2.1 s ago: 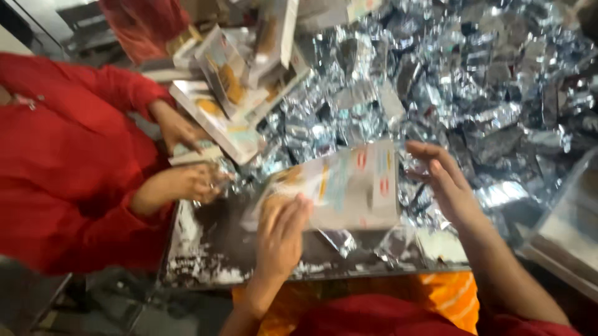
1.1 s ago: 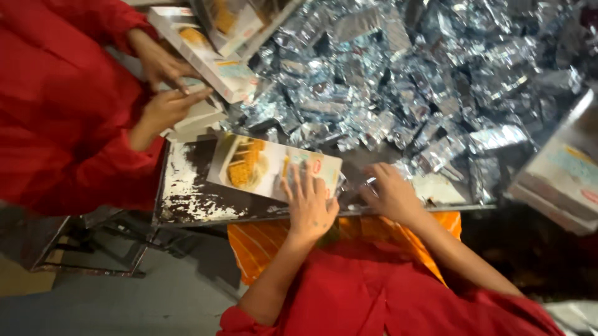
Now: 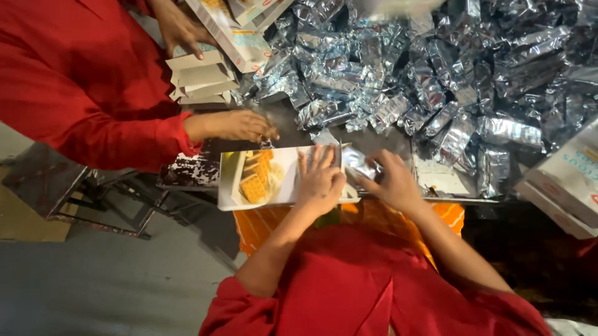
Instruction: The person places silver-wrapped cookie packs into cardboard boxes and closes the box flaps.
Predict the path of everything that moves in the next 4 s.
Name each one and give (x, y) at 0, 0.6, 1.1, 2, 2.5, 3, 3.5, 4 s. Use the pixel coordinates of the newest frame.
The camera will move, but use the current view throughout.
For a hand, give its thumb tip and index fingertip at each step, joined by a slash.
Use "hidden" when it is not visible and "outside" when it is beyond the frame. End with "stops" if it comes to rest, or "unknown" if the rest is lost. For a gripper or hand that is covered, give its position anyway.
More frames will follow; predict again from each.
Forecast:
Delicious Cookies cardboard box: (285, 176) (286, 178) (276, 176) (294, 164) (288, 163) (293, 165) stops
silver foil cookie pack: (324, 140) (324, 140) (339, 130) (353, 160) hidden hidden hidden hidden
silver foil cookie pack: hidden hidden hidden hidden (385, 112) (364, 112) (362, 123) (390, 175)
left hand: (343, 177)/(342, 176) (342, 176)/(338, 175) (328, 179)/(328, 177) (346, 168)/(346, 170) (343, 169)/(346, 161) (344, 171)/(342, 171) (345, 169)/(344, 167) (347, 169)/(347, 167)
right hand: (358, 185)/(368, 166) (349, 193)/(349, 180) (351, 135)/(349, 121) (352, 164)/(361, 152) (356, 154)/(345, 162) (360, 136)/(368, 100) (364, 152)/(377, 119) (399, 199)/(397, 172)

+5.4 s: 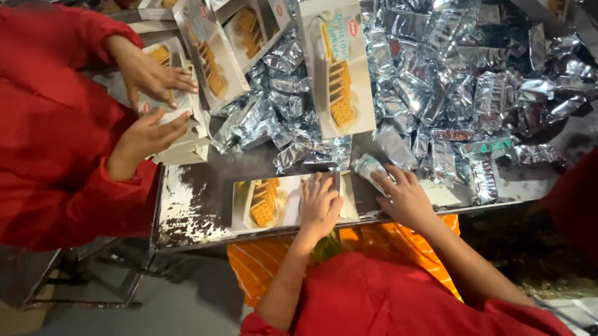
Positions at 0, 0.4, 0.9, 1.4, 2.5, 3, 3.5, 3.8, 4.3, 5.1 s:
Delicious Cookies cardboard box: (291, 202) (283, 208) (280, 203) (283, 200) (283, 190) (284, 186) (306, 198) (306, 198) (306, 198) hidden
Delicious Cookies cardboard box: (337, 68) (337, 68) (337, 68) (337, 68) (337, 68) (337, 68) (289, 124) (282, 166) (270, 191) (281, 195)
silver foil cookie pack: (372, 172) (360, 196) hidden hidden hidden hidden hidden hidden hidden hidden
silver foil cookie pack: (395, 147) (395, 147) (395, 147) (377, 162) (346, 200) hidden hidden hidden hidden hidden
silver foil cookie pack: hidden hidden hidden hidden hidden hidden hidden hidden (308, 132) (369, 190)
left hand: (341, 199)/(337, 197) (342, 199)/(340, 198) (341, 199)/(339, 198) (342, 199)/(339, 198) (342, 197)/(338, 193) (346, 194)/(336, 194) (283, 186)/(261, 164) (272, 209)/(265, 189) (327, 189)/(304, 174) (333, 189)/(333, 190)
right hand: (381, 199)/(376, 171) (364, 220)/(368, 194) (354, 187)/(343, 188) (382, 185)/(382, 150) (354, 199)/(343, 188) (359, 157)/(377, 135) (351, 165)/(350, 149) (361, 172)/(358, 151) (318, 147)/(317, 124) (384, 187)/(382, 185)

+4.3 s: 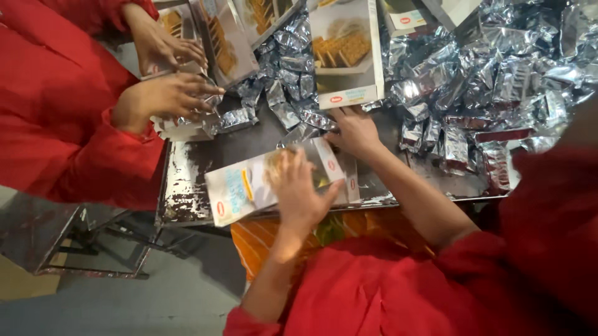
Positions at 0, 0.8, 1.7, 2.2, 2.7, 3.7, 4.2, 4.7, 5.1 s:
Delicious Cookies cardboard box: (276, 179) (287, 184) (288, 189) (290, 187) (285, 191) (287, 186) (287, 184) (286, 183) (282, 190)
Delicious Cookies cardboard box: (346, 49) (346, 49) (346, 49) (391, 98) (380, 128) stops
Delicious Cookies cardboard box: hidden hidden (425, 11) (425, 11) (425, 11) (413, 109) outside hidden hidden
silver foil cookie pack: (320, 119) (379, 185) hidden hidden hidden hidden hidden hidden hidden
silver foil cookie pack: hidden (339, 144) (339, 144) (373, 146) (355, 189) hidden hidden hidden hidden
left hand: (335, 181)/(312, 163) (342, 180)/(342, 182) (346, 185)/(342, 186) (346, 184)/(344, 182) (346, 181)/(342, 180) (344, 180)/(339, 176) (342, 180)/(337, 178) stops
right hand: (329, 136)/(330, 111) (396, 182)/(394, 180) (360, 158)/(363, 149) (387, 168)/(388, 144) (365, 203)/(357, 177) (450, 118)/(476, 111) outside (529, 107)/(550, 95) (492, 109)/(521, 93)

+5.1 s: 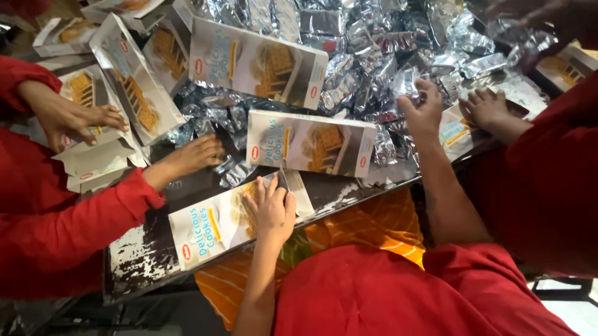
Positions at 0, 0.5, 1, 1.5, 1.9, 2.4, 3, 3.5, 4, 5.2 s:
silver foil cookie pack: (407, 87) (306, 186) (300, 182) (295, 181) (295, 179) (298, 188) hidden hidden hidden hidden
silver foil cookie pack: hidden hidden hidden hidden hidden hidden (390, 140) (397, 141) (296, 185) hidden
right hand: (398, 97)/(415, 79) (313, 198)/(312, 181) (315, 191)/(307, 177) (310, 199)/(301, 185) (312, 195)/(305, 192) (320, 178)/(313, 171) (354, 150)/(355, 145) (401, 148)/(411, 129) (312, 204)/(298, 182) (392, 117)/(402, 91)

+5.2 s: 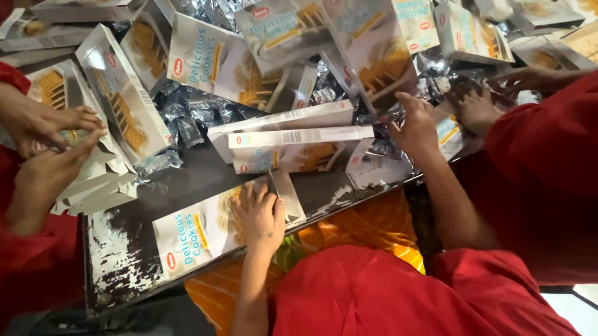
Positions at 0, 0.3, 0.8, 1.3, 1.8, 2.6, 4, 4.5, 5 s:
Delicious Cookies cardboard box: (224, 225) (226, 222) (236, 199) (236, 199) (236, 199) (221, 215) (207, 227) (205, 223) (200, 228)
Delicious Cookies cardboard box: (280, 122) (280, 122) (268, 119) (237, 47) hidden hidden hidden hidden hidden
Delicious Cookies cardboard box: (299, 151) (299, 151) (305, 145) (257, 84) (169, 171) stops
Delicious Cookies cardboard box: (371, 51) (400, 48) (356, 16) outside outside outside hidden hidden hidden
Delicious Cookies cardboard box: hidden hidden hidden hidden (227, 92) (240, 29) (284, 93) stops
silver foil cookie pack: hidden hidden hidden hidden hidden hidden (368, 151) (368, 151) (333, 178)
left hand: (282, 200)/(276, 201) (290, 195)/(283, 199) (291, 145)/(293, 94) (245, 58)/(248, 38) (159, 20)/outside (302, 194)/(276, 174) (280, 199)/(277, 203) stops
right hand: (389, 121)/(399, 95) (371, 119)/(405, 81) (351, 86)/(391, 40) outside (322, 13)/outside (244, 1)/outside (299, 199)/(292, 191) (293, 181)/(286, 168) (340, 193)/(334, 166)

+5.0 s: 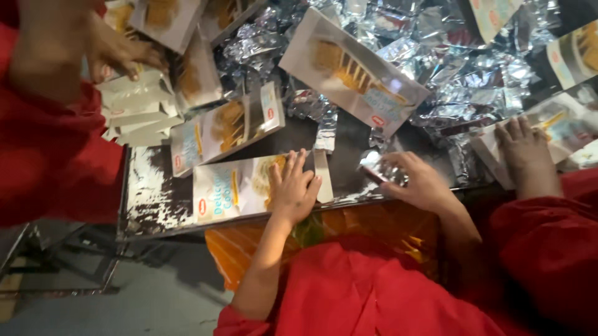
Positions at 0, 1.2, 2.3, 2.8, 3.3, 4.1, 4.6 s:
Delicious Cookies cardboard box: (258, 187) (267, 156) (267, 156) hidden hidden hidden hidden
Delicious Cookies cardboard box: (353, 73) outside hidden hidden hidden hidden hidden
Delicious Cookies cardboard box: hidden outside (301, 139) (263, 162) (249, 178) (261, 181) (264, 177)
Delicious Cookies cardboard box: hidden hidden (400, 25) (400, 25) (435, 54) (398, 87) (398, 87)
silver foil cookie pack: (383, 169) (367, 159) hidden hidden hidden hidden hidden
left hand: (320, 179)/(313, 184) (273, 1)/outside (285, 171)/(297, 148) (329, 173)/(289, 148) (321, 164)/(300, 161) (317, 164)/(313, 168) (319, 163)/(313, 165)
right hand: (385, 186)/(385, 158) outside (393, 114)/(385, 105) (361, 176)/(361, 156) (414, 88)/(451, 63) (349, 166)/(336, 146) (331, 99)/(334, 86)

